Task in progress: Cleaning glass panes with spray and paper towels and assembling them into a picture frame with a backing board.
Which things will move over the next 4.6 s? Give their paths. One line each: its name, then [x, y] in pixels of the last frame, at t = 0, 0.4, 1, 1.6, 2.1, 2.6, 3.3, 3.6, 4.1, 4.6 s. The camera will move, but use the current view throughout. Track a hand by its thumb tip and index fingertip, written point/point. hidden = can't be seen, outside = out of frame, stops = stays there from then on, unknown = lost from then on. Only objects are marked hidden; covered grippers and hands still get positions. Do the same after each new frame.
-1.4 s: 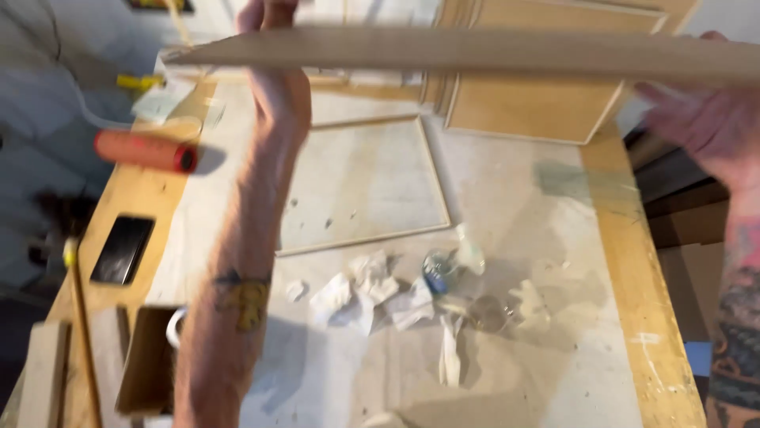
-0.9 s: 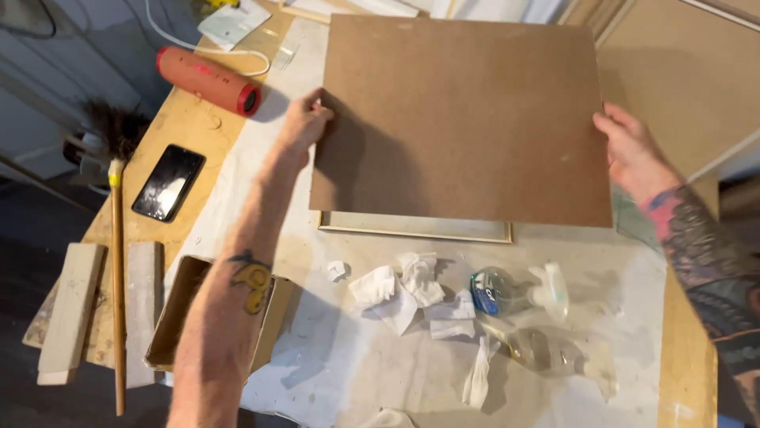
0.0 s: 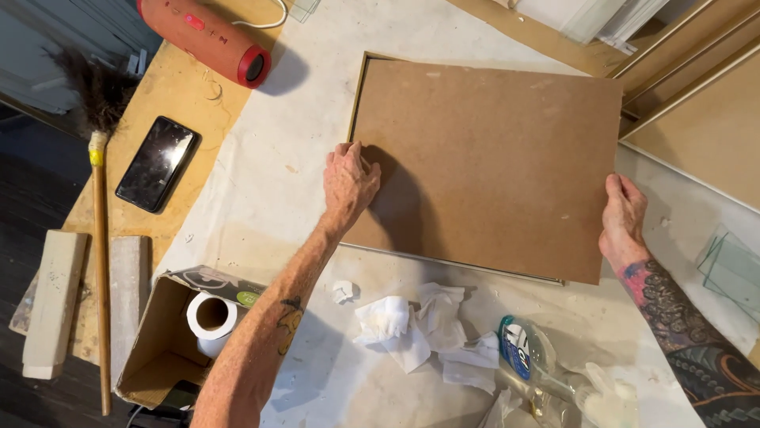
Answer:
brown backing board: [484, 169] [475, 168] [462, 172] [446, 174] [578, 131] outside outside outside outside outside
thin gold picture frame with glass: [461, 169] [461, 169] [461, 172] [444, 173] [569, 129] outside outside outside outside outside
left hand: [373, 168]/[362, 150] [367, 177]/[361, 155] [364, 180]/[359, 153] [348, 155]/[333, 143] [436, 119]/[409, 110] outside [746, 122]/[745, 93] outside [754, 92]/[747, 73] [739, 91]/[746, 69]
right hand: [612, 177]/[605, 186] [595, 177]/[599, 179] [579, 200]/[581, 177] [562, 186]/[573, 182] [706, 203]/[739, 194] outside outside outside outside outside

